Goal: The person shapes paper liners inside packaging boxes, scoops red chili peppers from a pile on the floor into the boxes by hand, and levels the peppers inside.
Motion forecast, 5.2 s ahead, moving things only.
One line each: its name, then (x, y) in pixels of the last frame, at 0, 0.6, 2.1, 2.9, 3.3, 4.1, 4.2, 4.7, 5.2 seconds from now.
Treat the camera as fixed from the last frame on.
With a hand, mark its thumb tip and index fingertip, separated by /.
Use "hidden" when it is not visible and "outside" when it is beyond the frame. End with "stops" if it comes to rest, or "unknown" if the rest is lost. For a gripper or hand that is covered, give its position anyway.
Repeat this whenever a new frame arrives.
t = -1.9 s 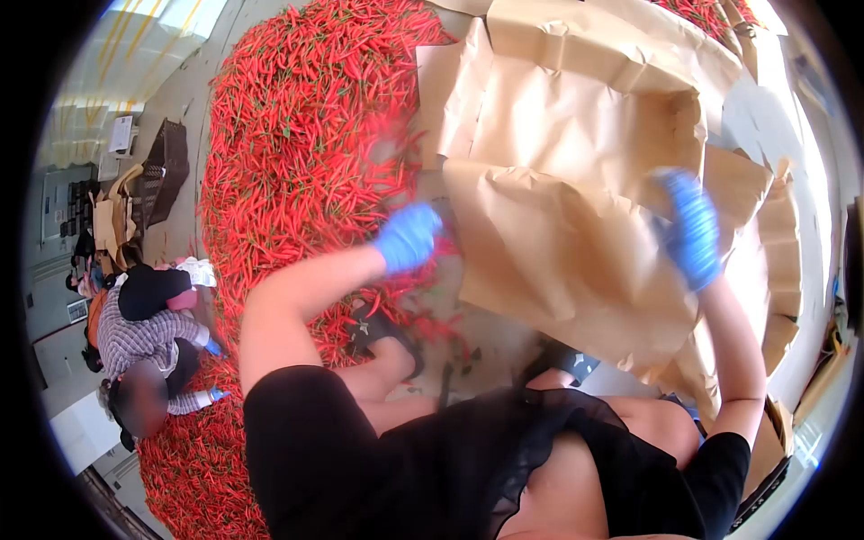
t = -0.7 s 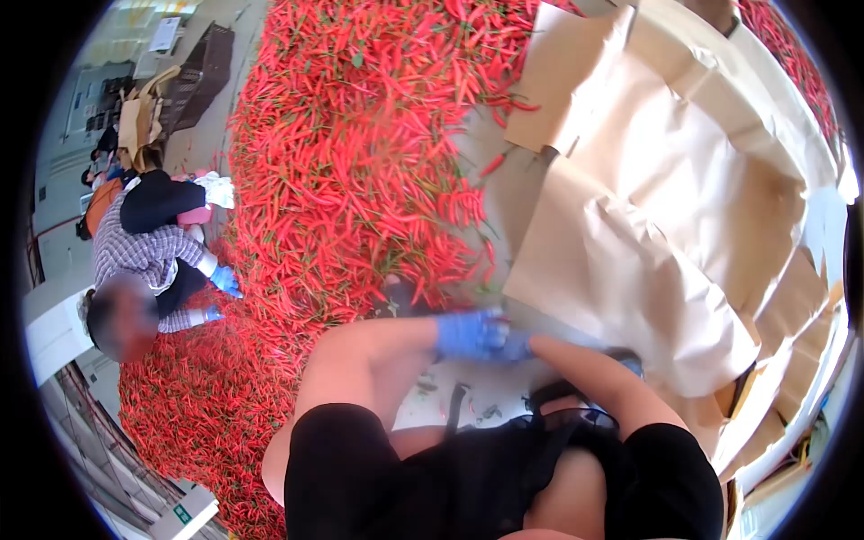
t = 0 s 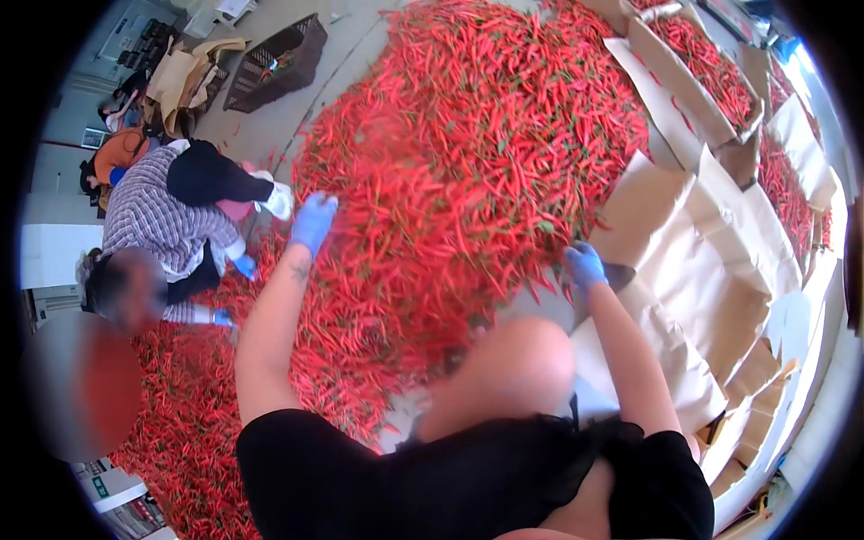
bunch of red chili peppers: hidden (422, 255) (482, 199) (703, 281) stops
left hand: (332, 200)/(323, 196) (351, 197)/(362, 198) (409, 144)/(438, 143) (676, 244)/(680, 231) (462, 269)/(466, 242) (630, 293)/(641, 294) (615, 286)/(626, 284) (591, 289)/(599, 287) (479, 345)/(494, 333)
right hand: (564, 249)/(569, 245) (528, 202)/(515, 221) (541, 198)/(541, 198) (740, 314)/(741, 313) (568, 270)/(596, 269) (718, 347)/(721, 342) (714, 345)/(719, 339) (731, 344)/(731, 342) (558, 287)/(559, 273)

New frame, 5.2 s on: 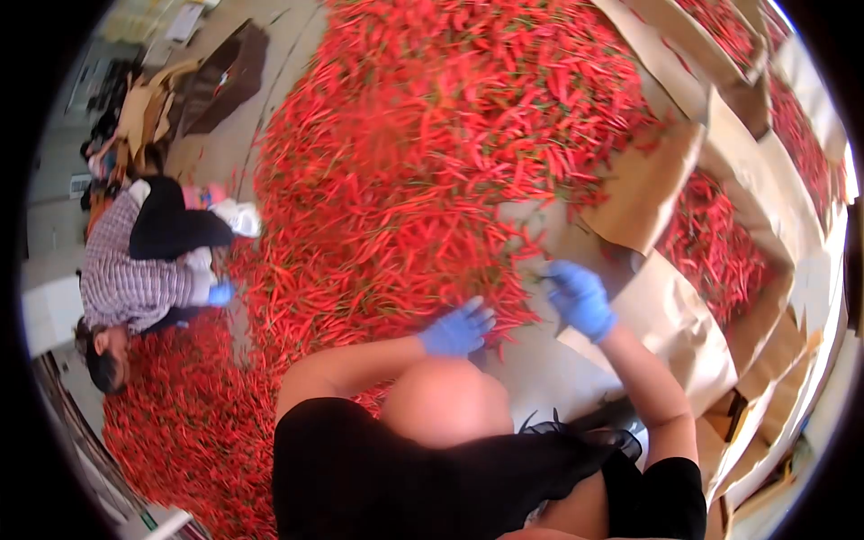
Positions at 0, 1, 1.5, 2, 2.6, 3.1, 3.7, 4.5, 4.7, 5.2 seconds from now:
large bunch of red chili peppers: hidden (466, 124) (442, 128) (417, 141) (436, 153) (730, 136) (758, 233) (741, 235) stops
left hand: (465, 351)/(481, 334) (299, 118)/(292, 123) (307, 128)/(314, 135) (337, 129)/(363, 133) (331, 183)/(374, 170) (684, 103)/(721, 134) (739, 263)/(751, 252) (752, 249)/(749, 248) (582, 254)/(578, 232) (738, 296)/(740, 283)
right hand: (543, 286)/(542, 268) (640, 91)/(629, 96) (517, 93)/(507, 107) (463, 124)/(455, 134) (490, 120)/(471, 129) (767, 172)/(736, 155) (775, 251)/(765, 235) (778, 258)/(763, 244) (768, 261)/(756, 249) (769, 264)/(757, 250)

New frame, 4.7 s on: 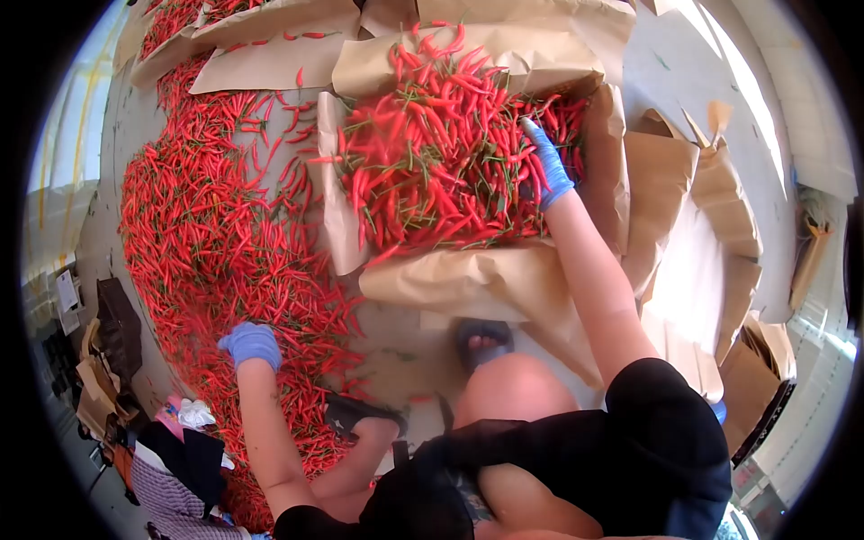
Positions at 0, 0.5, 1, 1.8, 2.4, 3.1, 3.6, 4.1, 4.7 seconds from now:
left hand: (278, 339)/(271, 322) (496, 207)/(486, 191) (480, 161)/(468, 147) (389, 223)/(385, 205) (439, 155)/(433, 149) (440, 165)/(427, 155) (414, 161)/(406, 156) (300, 262)/(302, 265) (413, 269)/(412, 257)
right hand: (525, 120)/(499, 123) (527, 122)/(496, 127) (529, 125)/(499, 125) (527, 133)/(499, 126) (528, 135)/(502, 124) (531, 142)/(544, 119) (454, 131)/(458, 113) (497, 123)/(492, 131) (477, 228)/(479, 225)

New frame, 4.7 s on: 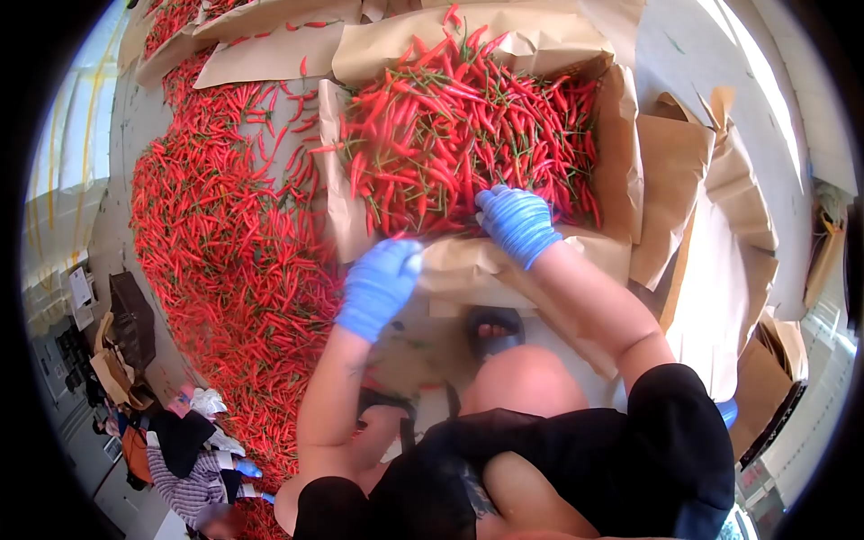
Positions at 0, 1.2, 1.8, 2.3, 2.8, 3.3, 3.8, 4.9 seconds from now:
large bunch of red chili peppers: (435, 135) (435, 135) (435, 135) (435, 135) (435, 135) (435, 135) (435, 135) (451, 117)
left hand: (417, 256)/(415, 244) (362, 365)/(373, 348) (484, 232)/(481, 219) (462, 211)/(460, 201) (500, 225)/(500, 205) (482, 193)/(473, 183) (461, 203)/(461, 201) (476, 175)/(485, 155)
right hand: (484, 213)/(486, 210) (460, 339)/(464, 316) (497, 225)/(502, 221) (491, 317)/(482, 305) (503, 157)/(508, 154) (542, 146)/(544, 141) (483, 300)/(468, 294) (511, 152)/(516, 134)

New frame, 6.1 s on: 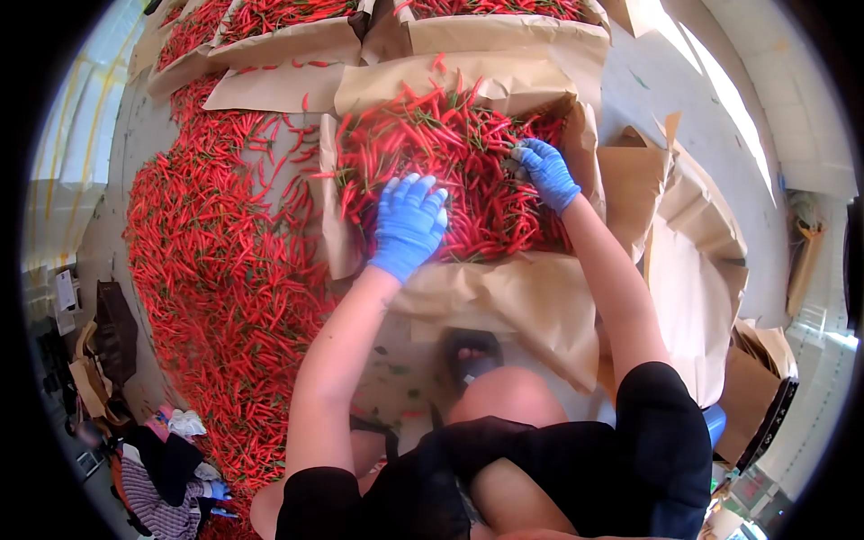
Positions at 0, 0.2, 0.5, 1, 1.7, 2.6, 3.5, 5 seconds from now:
left hand: (442, 213)/(444, 192) (484, 201)/(472, 185) (481, 218)/(478, 210) (472, 219)/(467, 208) (389, 329)/(387, 309) (475, 227)/(462, 198) (418, 227)/(417, 215) (413, 208)/(412, 202)
right hand: (515, 148)/(511, 153) (512, 163)/(506, 173) (499, 193)/(493, 199) (482, 210)/(472, 216) (472, 181)/(481, 177) (519, 162)/(514, 167) (493, 206)/(491, 205) (474, 190)/(474, 182)

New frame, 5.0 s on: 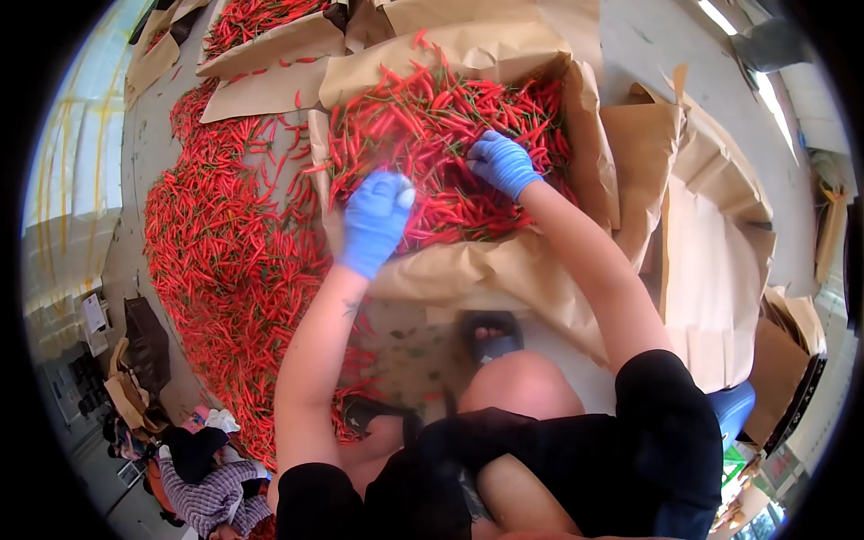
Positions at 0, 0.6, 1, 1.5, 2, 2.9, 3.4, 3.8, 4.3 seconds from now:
large bunch of red chili peppers: (425, 148) (425, 148) (425, 148) (422, 156) (434, 159) (452, 150) (447, 158) stops
left hand: (404, 192)/(402, 186) (368, 361)/(373, 354) (420, 249)/(425, 238) (364, 155)/(335, 133) (429, 248)/(428, 218) (403, 218)/(408, 191) (426, 254)/(418, 240) unknown
right hand: (472, 165)/(472, 157) (439, 304)/(432, 300) (473, 169)/(464, 152) (449, 164)/(457, 163) (493, 158)/(471, 122) (517, 144)/(520, 103) (487, 110)/(479, 104) (495, 122)/(480, 105) (515, 113)/(506, 95)

